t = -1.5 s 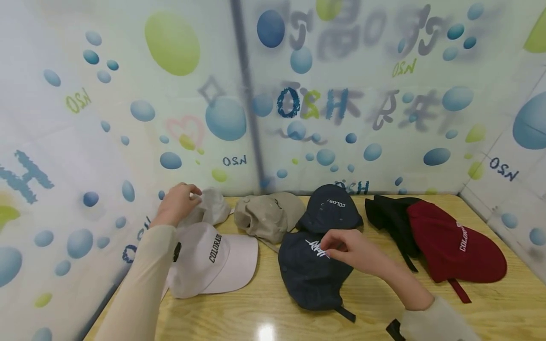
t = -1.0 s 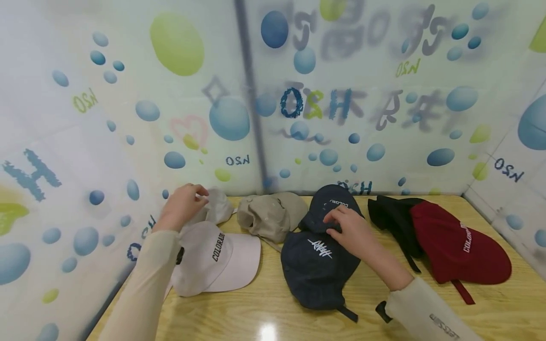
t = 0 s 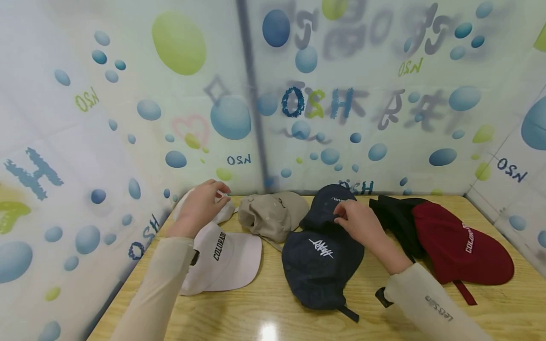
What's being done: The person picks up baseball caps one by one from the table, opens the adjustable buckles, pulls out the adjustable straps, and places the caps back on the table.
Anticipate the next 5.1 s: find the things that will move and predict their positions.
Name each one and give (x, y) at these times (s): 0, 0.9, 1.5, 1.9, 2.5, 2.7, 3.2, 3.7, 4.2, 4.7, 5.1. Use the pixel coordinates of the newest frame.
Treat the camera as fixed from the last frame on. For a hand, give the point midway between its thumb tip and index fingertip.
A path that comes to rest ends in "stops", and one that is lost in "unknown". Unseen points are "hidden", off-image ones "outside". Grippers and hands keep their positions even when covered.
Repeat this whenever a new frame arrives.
navy cap with small COLORADO lettering: (330, 207) (332, 206) (329, 205) (326, 207) (324, 214) (323, 214) (322, 215) (321, 207) (319, 206) (314, 203) (310, 201)
left hand: (224, 197) (247, 202) (276, 209) (293, 211) (299, 213) (298, 213) (296, 208) (293, 201) (292, 200) (299, 212) (314, 230)
right hand: (332, 218) (341, 187) (338, 183) (332, 184) (325, 190) (324, 190) (327, 189) (318, 224) (323, 225) (326, 220) (326, 219)

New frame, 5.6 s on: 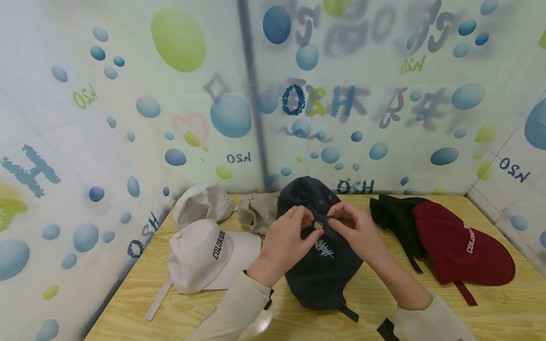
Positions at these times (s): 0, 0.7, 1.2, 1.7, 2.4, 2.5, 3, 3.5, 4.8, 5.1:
right hand: (324, 218) (322, 224) (322, 225) (322, 224) (321, 225) (321, 224) (324, 223) (318, 222) (317, 227) (317, 227)

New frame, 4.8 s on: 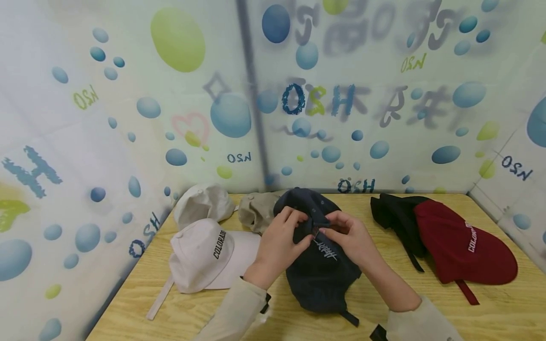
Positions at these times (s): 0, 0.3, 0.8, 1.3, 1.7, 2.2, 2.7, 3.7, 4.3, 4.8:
navy cap with small COLORADO lettering: (308, 207) (309, 206) (309, 206) (308, 207) (309, 207) (308, 207) (307, 207) (311, 206) (317, 203) (328, 205)
left hand: (305, 229) (305, 229) (297, 226) (293, 223) (301, 221) (300, 226) (288, 223) (282, 222) (290, 222) (299, 221)
right hand: (317, 226) (318, 226) (319, 227) (321, 226) (320, 225) (318, 225) (322, 222) (332, 216) (338, 218) (341, 215)

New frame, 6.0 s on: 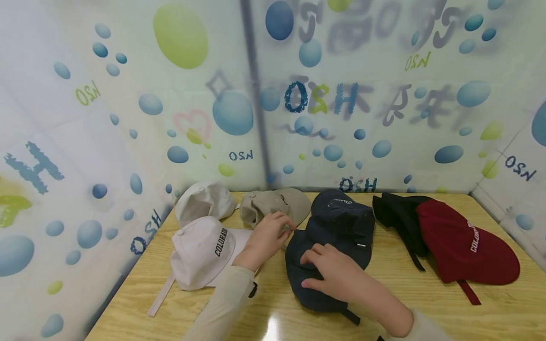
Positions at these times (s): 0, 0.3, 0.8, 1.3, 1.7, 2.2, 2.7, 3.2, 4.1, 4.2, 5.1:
navy cap with white graffiti logo: (322, 271) (322, 271) (325, 268) (323, 265) (321, 253) (322, 242) (316, 236) (314, 234) (318, 230) (319, 230) (317, 223)
left hand: (288, 231) (290, 232) (291, 234) (289, 233) (294, 224) (296, 219) (292, 212) (291, 212) (296, 221) (306, 231) (297, 225)
right hand: (299, 277) (284, 283) (292, 278) (302, 249) (311, 225) (321, 214) (324, 233) (336, 238) (336, 222) (335, 221) (319, 235)

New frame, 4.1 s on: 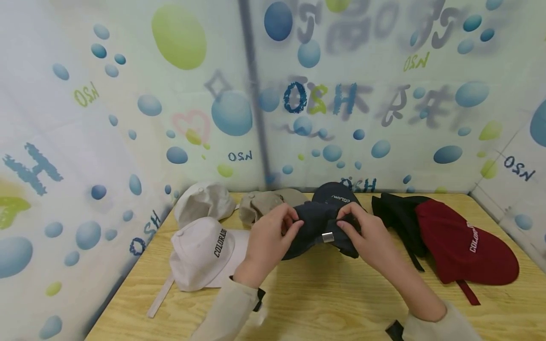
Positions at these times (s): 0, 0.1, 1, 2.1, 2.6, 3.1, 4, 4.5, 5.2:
navy cap with white graffiti logo: (317, 230) (318, 230) (316, 224) (308, 222) (307, 221) (308, 221) (306, 222) stops
left hand: (295, 222) (305, 231) (296, 225) (305, 230) (305, 228) (304, 227) (302, 224) (306, 228) (307, 231)
right hand: (335, 223) (334, 222) (318, 235) (317, 229) (317, 231) stops

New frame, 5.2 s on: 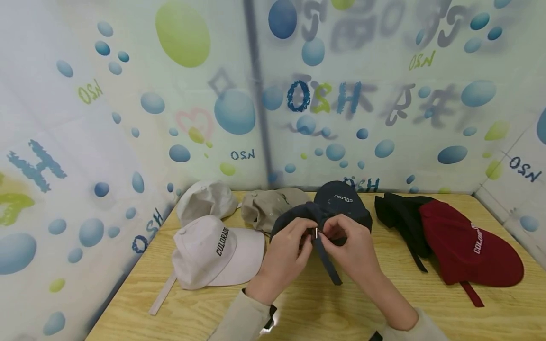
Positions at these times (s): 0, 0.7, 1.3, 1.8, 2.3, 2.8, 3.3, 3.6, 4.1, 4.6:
navy cap with white graffiti logo: (309, 224) (312, 234) (310, 235) (311, 237) (310, 239) (306, 252) (317, 251) (314, 252) (311, 263) (311, 264)
left hand: (311, 231) (296, 225) (305, 234) (293, 228) (282, 228) (272, 235) (282, 233) (270, 226) (263, 221) (253, 193)
right hand: (318, 235) (322, 237) (323, 237) (330, 238) (334, 242) (318, 286) (302, 285) (301, 280) (300, 290) (296, 294)

